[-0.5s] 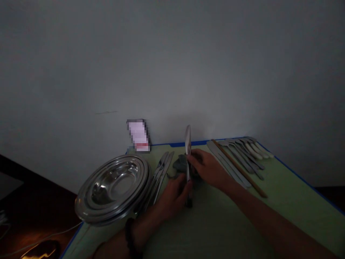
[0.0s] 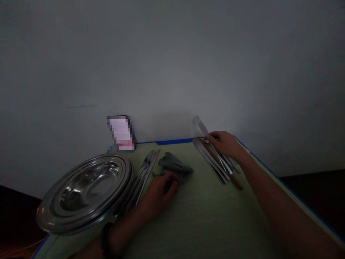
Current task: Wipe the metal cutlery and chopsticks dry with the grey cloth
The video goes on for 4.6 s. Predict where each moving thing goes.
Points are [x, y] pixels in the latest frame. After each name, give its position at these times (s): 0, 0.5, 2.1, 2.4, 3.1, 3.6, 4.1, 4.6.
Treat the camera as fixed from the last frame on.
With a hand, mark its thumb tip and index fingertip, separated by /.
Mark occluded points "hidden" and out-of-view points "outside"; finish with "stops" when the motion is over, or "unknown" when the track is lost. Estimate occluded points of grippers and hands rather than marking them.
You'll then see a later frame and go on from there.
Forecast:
grey cloth: [174, 165] [174, 165] [186, 157] [188, 161] [191, 157] [184, 154] [175, 158] [178, 155]
steel table knife: [213, 145] [209, 157] [210, 162] stops
steel table knife: [148, 176] [148, 176] [146, 169] [147, 172] [169, 180] [176, 188] [179, 200] [189, 181]
left hand: [176, 183]/[179, 185] [177, 187]/[180, 189] [159, 168]/[155, 163] [165, 166]/[161, 158] [172, 162]/[173, 162] [175, 167]/[171, 165] [183, 180]/[180, 175] [185, 179]/[182, 165]
right hand: [207, 135]/[206, 141] [203, 149]/[201, 142] [193, 153]/[194, 146] [193, 153]/[194, 145] [194, 151]/[191, 146] [191, 154]/[188, 155] [178, 164]/[182, 158] [181, 159]/[181, 155]

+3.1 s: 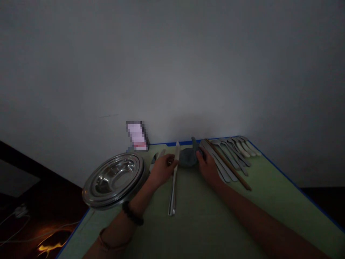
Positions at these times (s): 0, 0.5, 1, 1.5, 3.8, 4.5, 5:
grey cloth: [189, 155] [181, 153] [174, 156] [177, 153] [186, 153] [194, 148] [190, 147]
steel table knife: [175, 176] [180, 183] [183, 194] [192, 178] [185, 173] [189, 175] [184, 168]
left hand: [178, 161]/[179, 160] [179, 165]/[177, 164] [187, 177]/[185, 172] [188, 176]/[187, 164] [188, 177]/[186, 184] [190, 183]/[190, 187] [186, 172]/[187, 176]
right hand: [197, 151]/[196, 147] [194, 154]/[192, 154] [182, 162]/[187, 158] [186, 158]/[187, 155] [192, 150]/[188, 149] [193, 147]/[193, 145] [194, 151]/[189, 152]

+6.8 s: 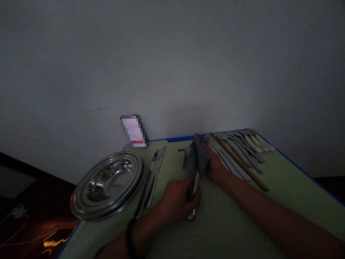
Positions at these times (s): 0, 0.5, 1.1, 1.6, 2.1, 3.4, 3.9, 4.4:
grey cloth: [195, 155] [189, 156] [194, 152] [194, 155] [203, 158] [202, 159] hidden hidden
steel table knife: [196, 180] [183, 169] [190, 171] [188, 171] [202, 175] [202, 175] [201, 177] [199, 174]
left hand: [197, 193]/[195, 193] [188, 174]/[188, 170] [192, 181]/[192, 174] [193, 180]/[191, 166] [205, 208]/[208, 196] [203, 207]/[206, 192] [202, 211]/[205, 210] [202, 204]/[204, 191]
right hand: [200, 143]/[193, 146] [192, 148]/[188, 149] [200, 143]/[193, 145] [195, 145]/[190, 149] [199, 140]/[200, 153] [202, 140]/[197, 151] unknown

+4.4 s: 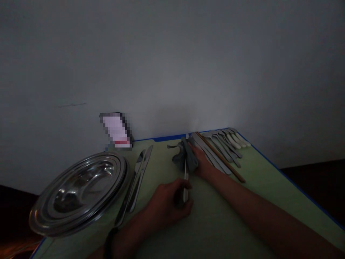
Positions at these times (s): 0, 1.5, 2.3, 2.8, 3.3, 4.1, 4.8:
grey cloth: hidden [190, 157] hidden hidden [186, 153] [185, 152] [178, 153]
steel table knife: [186, 173] [190, 179] [183, 175] [186, 170] [187, 175] [182, 171] [178, 169]
left hand: [189, 203]/[191, 190] [197, 225]/[195, 218] [186, 199]/[190, 183] [188, 197]/[191, 198] [185, 208]/[191, 207] [182, 187]/[189, 190] [178, 185]/[184, 189]

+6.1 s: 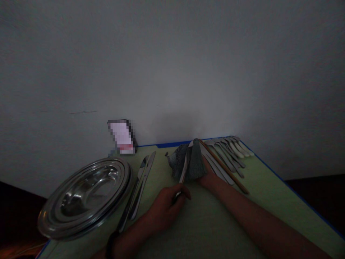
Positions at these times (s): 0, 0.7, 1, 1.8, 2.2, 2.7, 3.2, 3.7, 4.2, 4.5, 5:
grey cloth: [187, 161] [189, 158] [187, 159] [178, 168] [183, 164] [178, 168] [181, 161] stops
steel table knife: [183, 173] [178, 170] [184, 176] [180, 183] [184, 186] [182, 183] [183, 186] stops
left hand: [183, 198]/[189, 200] [181, 189]/[186, 191] [185, 197]/[190, 200] [184, 203]/[190, 208] [187, 210]/[191, 214] [187, 202]/[192, 202] [186, 200]/[187, 175] stops
right hand: [192, 148]/[184, 151] [195, 149]/[190, 149] [192, 149]/[186, 149] [179, 157]/[176, 164] [188, 152]/[184, 154] [182, 154]/[176, 160] [187, 150]/[180, 152] stops

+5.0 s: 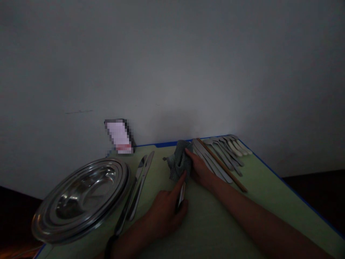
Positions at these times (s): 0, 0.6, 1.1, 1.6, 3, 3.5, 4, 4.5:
grey cloth: [180, 160] [180, 162] [180, 162] [176, 162] [190, 160] [174, 173] [193, 160] [183, 167]
steel table knife: [183, 185] [183, 187] [182, 189] [182, 184] [188, 188] [179, 182] [192, 191] [188, 185]
left hand: [185, 201]/[185, 173] [185, 203]/[186, 175] [185, 203]/[191, 182] [185, 201]/[182, 172] [189, 221]/[203, 211] [190, 203]/[196, 203] [196, 238]/[197, 217] [197, 231]/[197, 213]
right hand: [184, 150]/[179, 151] [183, 150]/[178, 152] [183, 150]/[177, 152] [182, 152]/[177, 154] [194, 145]/[189, 151] [172, 163]/[171, 169] [193, 144]/[188, 155] [181, 157]/[178, 161]

